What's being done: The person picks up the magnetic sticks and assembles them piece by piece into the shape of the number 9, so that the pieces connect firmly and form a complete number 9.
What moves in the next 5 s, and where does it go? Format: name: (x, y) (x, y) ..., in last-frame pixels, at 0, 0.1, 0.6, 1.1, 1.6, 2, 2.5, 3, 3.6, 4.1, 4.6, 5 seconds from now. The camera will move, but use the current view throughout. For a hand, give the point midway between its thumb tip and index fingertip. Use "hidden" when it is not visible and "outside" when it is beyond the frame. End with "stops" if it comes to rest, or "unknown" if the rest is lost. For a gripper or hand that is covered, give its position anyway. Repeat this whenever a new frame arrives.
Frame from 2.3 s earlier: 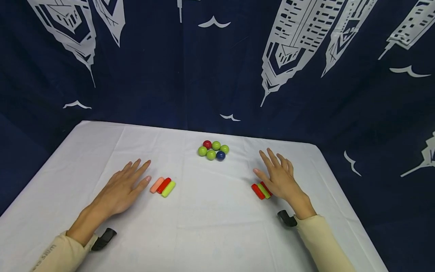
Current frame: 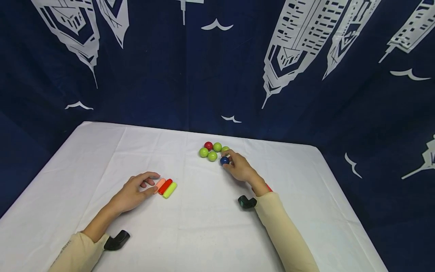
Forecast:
blue magnetic ball: (225, 161) (225, 162) (229, 172) (232, 181) stops
pink magnetic stick: (160, 184) (160, 184) (160, 184) (159, 182) (157, 180) (164, 172) (194, 171) (217, 173) (220, 177) stops
left hand: (163, 183) (163, 183) (163, 183) (162, 183) (160, 181) (167, 175) (197, 173) (219, 173) (223, 177) (224, 178) (224, 180) (222, 175)
right hand: (227, 160) (228, 162) (229, 174) (233, 183) stops

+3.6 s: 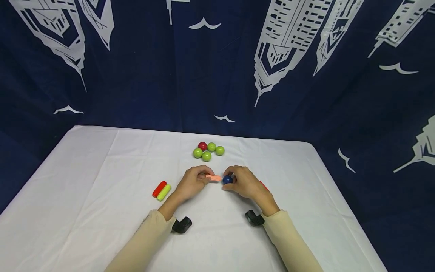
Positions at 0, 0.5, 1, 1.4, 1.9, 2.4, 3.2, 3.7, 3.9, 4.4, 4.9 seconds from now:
green magnetic ball: (198, 153) (198, 153) (198, 153) (198, 153) (198, 153) (198, 153) (197, 155) (195, 159) (197, 162) (199, 173) (200, 177)
left hand: (217, 177) (218, 179) (218, 180) (216, 175) (204, 152) (201, 150) (203, 155) (202, 159) (203, 163) (206, 174) (206, 177)

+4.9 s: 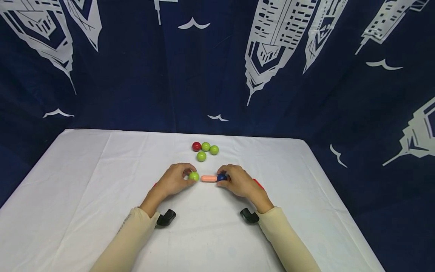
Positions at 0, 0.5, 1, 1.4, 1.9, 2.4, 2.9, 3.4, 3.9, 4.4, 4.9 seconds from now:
yellow-green magnetic stick: (159, 192) (159, 192) (159, 192) (159, 192) (159, 192) (159, 192) (159, 192) (160, 192) (166, 192) (176, 185) (185, 192)
left hand: (200, 177) (201, 178) (202, 178) (202, 178) (200, 177) (185, 179) (170, 186) (168, 191) (172, 191) (183, 187) (193, 186)

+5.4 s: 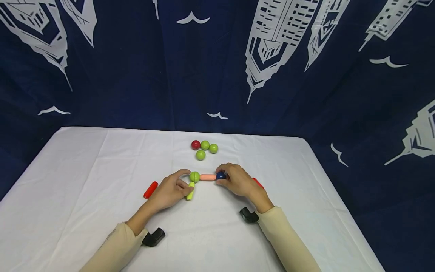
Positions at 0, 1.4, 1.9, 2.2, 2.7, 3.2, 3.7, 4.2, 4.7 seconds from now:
green magnetic ball: (213, 149) (213, 149) (213, 149) (213, 149) (213, 149) (215, 153) (218, 156) (214, 167) (207, 184)
right hand: (220, 177) (219, 177) (218, 174) (221, 160) (219, 149) (219, 153) (220, 157) (215, 170) (208, 188)

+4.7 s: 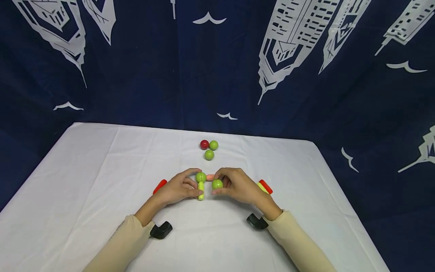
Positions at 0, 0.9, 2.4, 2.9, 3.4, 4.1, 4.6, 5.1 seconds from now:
green magnetic ball: (217, 184) (209, 201) (202, 203) stops
left hand: (206, 182) (207, 181) (207, 180) (207, 179) (207, 179) (206, 179) (206, 186) (210, 192)
right hand: (218, 188) (210, 205) (207, 205) (207, 203) (207, 202) (208, 202) (211, 200) (243, 185)

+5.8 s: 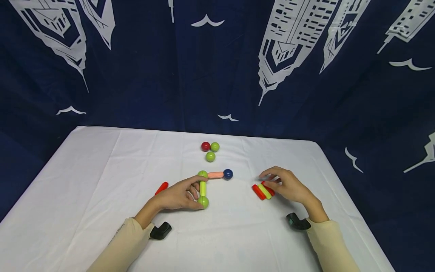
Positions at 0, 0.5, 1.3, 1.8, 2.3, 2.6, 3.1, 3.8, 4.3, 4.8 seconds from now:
red magnetic stick: (268, 189) (268, 187) (269, 182) (264, 180) (252, 183) (243, 185) (230, 187) (222, 194) (220, 199) (218, 202)
right hand: (267, 181) (270, 185) (271, 183) (265, 181) (251, 183) (242, 186) (230, 188) (221, 195) (219, 200) (217, 203)

